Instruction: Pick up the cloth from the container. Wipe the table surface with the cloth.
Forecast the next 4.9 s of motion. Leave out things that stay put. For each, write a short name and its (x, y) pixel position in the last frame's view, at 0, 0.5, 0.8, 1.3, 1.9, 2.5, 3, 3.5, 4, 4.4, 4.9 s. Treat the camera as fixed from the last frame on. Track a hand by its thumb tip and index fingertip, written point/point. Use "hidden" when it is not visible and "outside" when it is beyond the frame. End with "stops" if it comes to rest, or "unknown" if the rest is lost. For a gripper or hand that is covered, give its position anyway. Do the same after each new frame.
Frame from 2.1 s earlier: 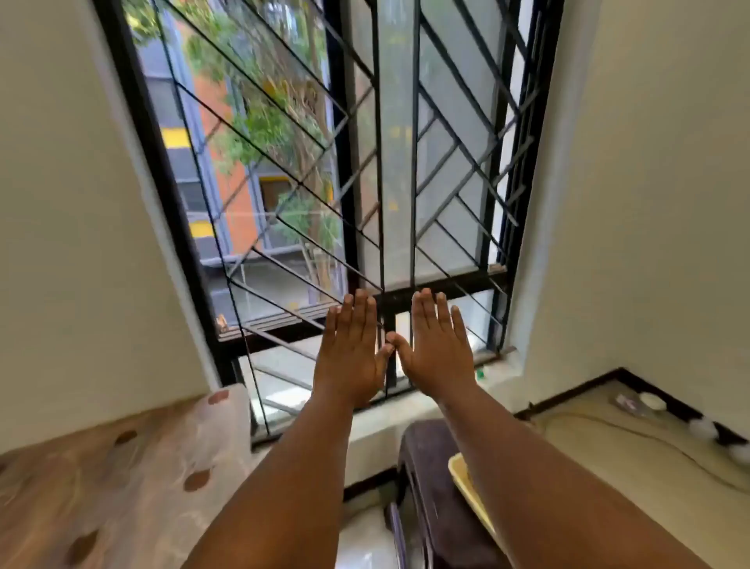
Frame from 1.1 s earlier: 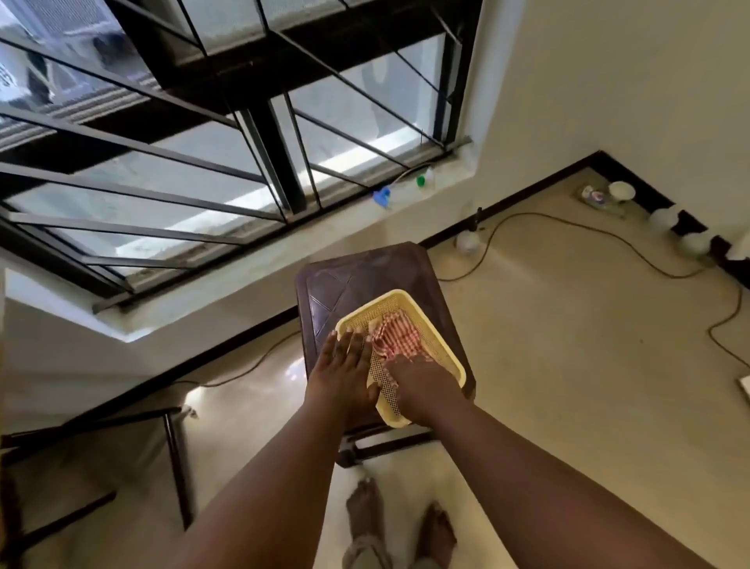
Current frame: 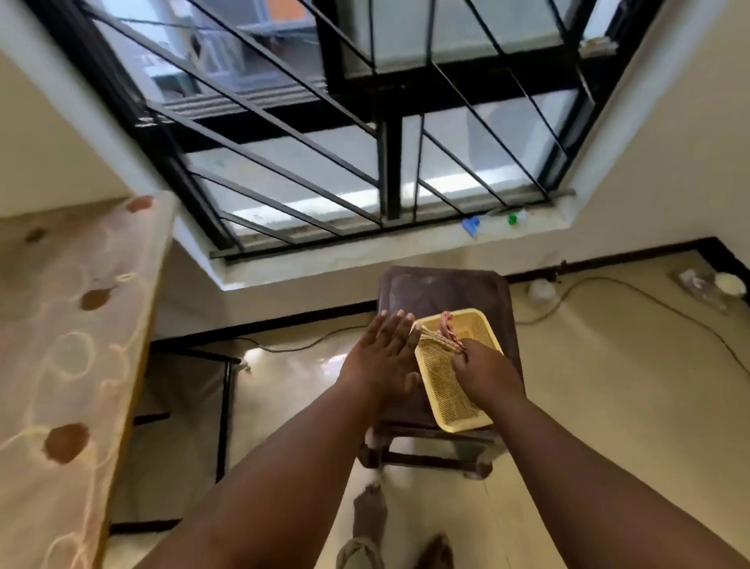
red and white checkered cloth: (443, 336) (201, 398) outside outside outside (95, 563) (116, 511) (139, 439) (150, 382) (142, 363) (150, 326)
left hand: (422, 367)/(421, 318) (108, 486)/(77, 412) outside outside outside outside outside outside outside (42, 374)/outside (50, 345)/outside
right hand: (459, 350)/(457, 354) (168, 438)/(170, 427) outside outside outside outside (78, 527)/(74, 526) (97, 450)/(96, 448) (114, 380)/(117, 379) (126, 347)/(116, 353) (134, 308)/(127, 314)

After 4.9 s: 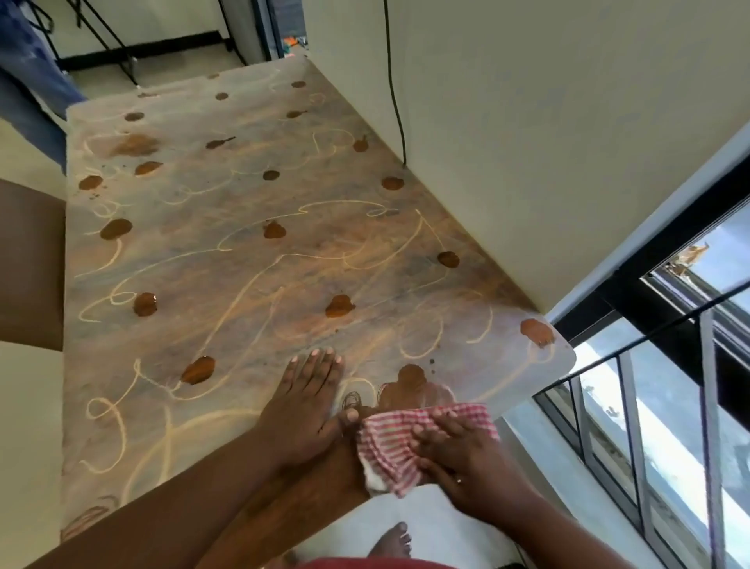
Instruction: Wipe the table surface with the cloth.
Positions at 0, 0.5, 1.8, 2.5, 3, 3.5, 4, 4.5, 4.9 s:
red and white checkered cloth: (410, 442) (445, 422) (493, 375) (516, 368) (484, 407) outside outside outside (132, 556)
left hand: (355, 408)/(338, 352) (357, 396)/(340, 341) (444, 355)/(404, 310) (409, 364)/(367, 324) (336, 396)/(296, 352) (38, 520)/(3, 473) outside outside (20, 521)/(11, 469)
right hand: (422, 466)/(413, 450) (447, 437)/(441, 423) (504, 388)/(488, 371) (520, 386)/(506, 361) (493, 425)/(479, 413) outside outside outside outside/(125, 544)

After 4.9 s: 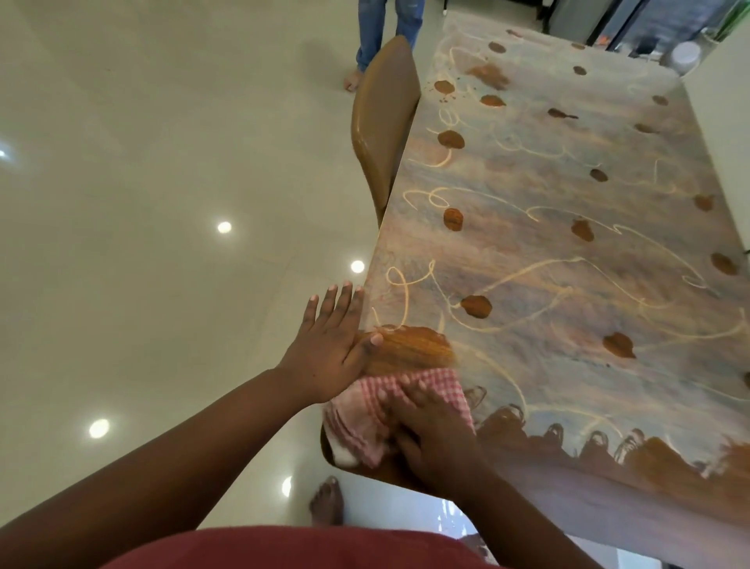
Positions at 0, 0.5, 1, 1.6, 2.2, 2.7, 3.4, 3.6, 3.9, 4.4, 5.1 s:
red and white checkered cloth: (387, 411) (447, 422) (526, 434) (641, 440) (708, 438) outside outside outside outside outside (691, 403)
left hand: (377, 335)/(357, 285) (448, 363)/(437, 307) (512, 387)/(495, 325) (617, 433)/(575, 364) (673, 454)/(638, 379) (730, 446)/(698, 375) (738, 434)/(721, 370) outside/(729, 360) outside/(730, 354) (696, 397)/(662, 334) (678, 402)/(642, 336)
right hand: (393, 431)/(382, 397) (455, 442)/(442, 413) (538, 454)/(517, 425) (655, 456)/(633, 424) (713, 446)/(704, 415) outside outside outside outside outside (688, 408)/(664, 397)

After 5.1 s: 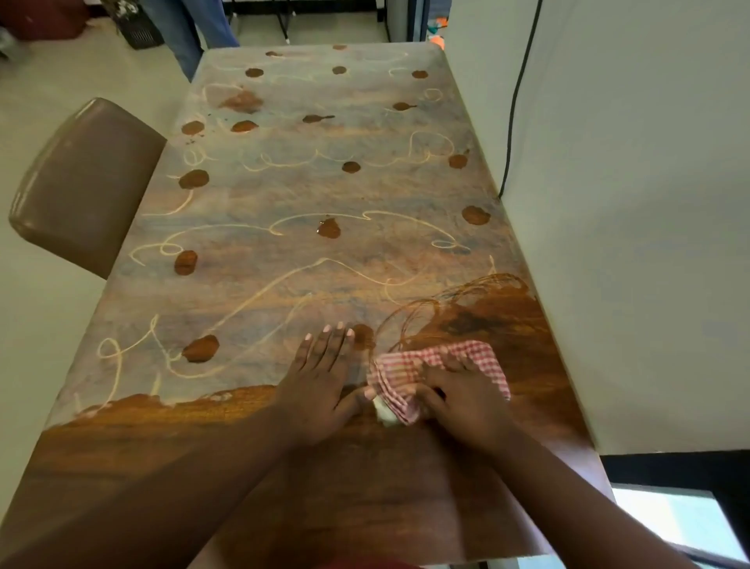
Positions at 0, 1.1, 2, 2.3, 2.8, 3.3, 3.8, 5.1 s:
red and white checkered cloth: (431, 375) (395, 376) (225, 388) (227, 337) (202, 346) (132, 379) (94, 392) (137, 317)
left hand: (372, 390)/(351, 327) (253, 366)/(248, 307) (139, 363)/(144, 310) (104, 380)/(107, 322) (42, 391)/(43, 333) outside/(7, 326) outside/(33, 303) (133, 282)/(190, 234)
right hand: (418, 385)/(417, 375) (356, 379)/(366, 344) (174, 417)/(186, 376) (174, 346)/(188, 312) (148, 354)/(164, 317) (90, 376)/(125, 343) (59, 391)/(95, 354) (93, 312)/(129, 290)

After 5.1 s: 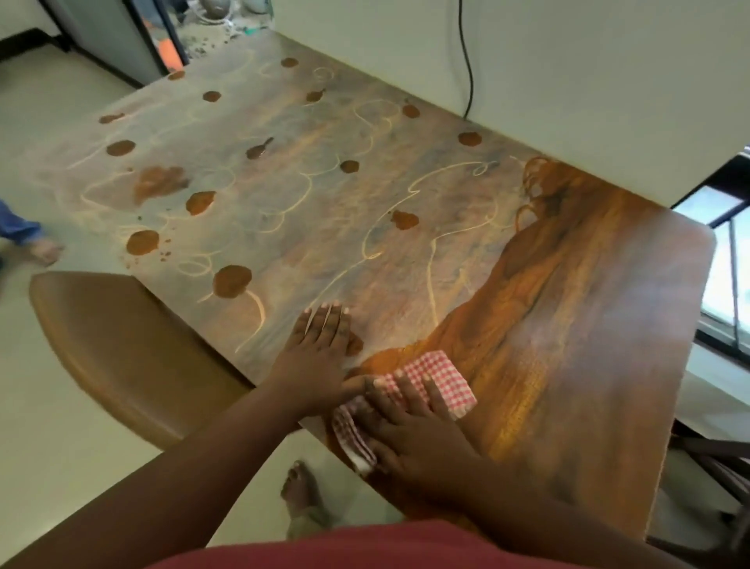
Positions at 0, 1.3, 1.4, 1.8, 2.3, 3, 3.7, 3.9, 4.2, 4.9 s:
red and white checkered cloth: (404, 401) (432, 352) (446, 331) (412, 362) (437, 318) (504, 280) (496, 229) (502, 249) (513, 204) (528, 205)
left hand: (378, 376)/(347, 306) (370, 325)/(355, 261) (369, 326)/(352, 261) (380, 314)/(359, 256) (400, 278)/(385, 228) (424, 251)/(415, 204) (455, 231)/(442, 191) (457, 214)/(443, 174) (475, 190)/(460, 155) (476, 185)/(460, 150)
right hand: (367, 440)/(352, 400) (395, 367)/(389, 338) (406, 341)/(403, 308) (374, 389)/(369, 364) (397, 330)/(396, 299) (467, 274)/(475, 250) (460, 220)/(470, 201) (469, 250)/(471, 227) (479, 194)/(487, 179) (498, 198)/(507, 181)

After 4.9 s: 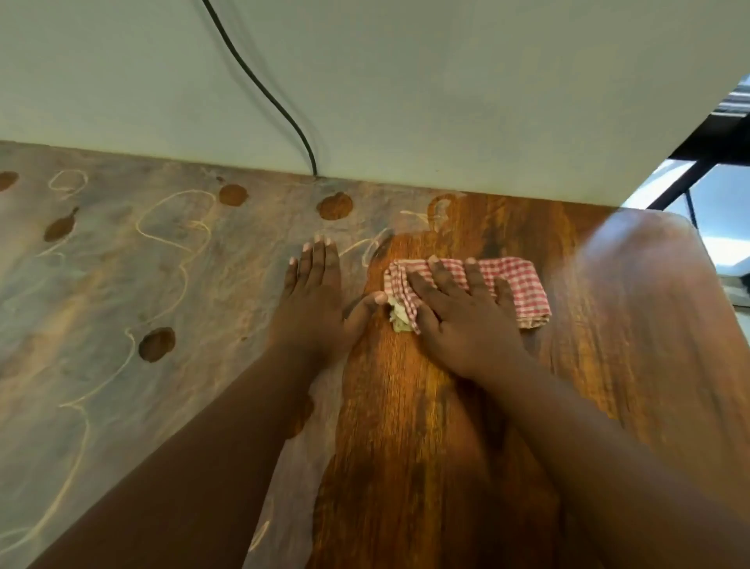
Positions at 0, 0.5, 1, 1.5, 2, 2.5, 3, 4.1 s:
red and white checkered cloth: (466, 292) (451, 231) (448, 208) (426, 218) (358, 200) (354, 197) (344, 200) (365, 340)
left hand: (378, 295)/(329, 239) (379, 293)/(329, 238) (381, 292)/(330, 235) (383, 295)/(329, 235) (383, 294)/(315, 230) (383, 292)/(307, 229) (386, 294)/(307, 228) (287, 541)/(188, 409)
right hand: (419, 300)/(418, 261) (408, 232)/(407, 204) (404, 207)/(407, 182) (380, 218)/(383, 193) (311, 205)/(311, 182) (305, 198)/(310, 176) (299, 216)/(291, 192) (305, 360)/(304, 313)

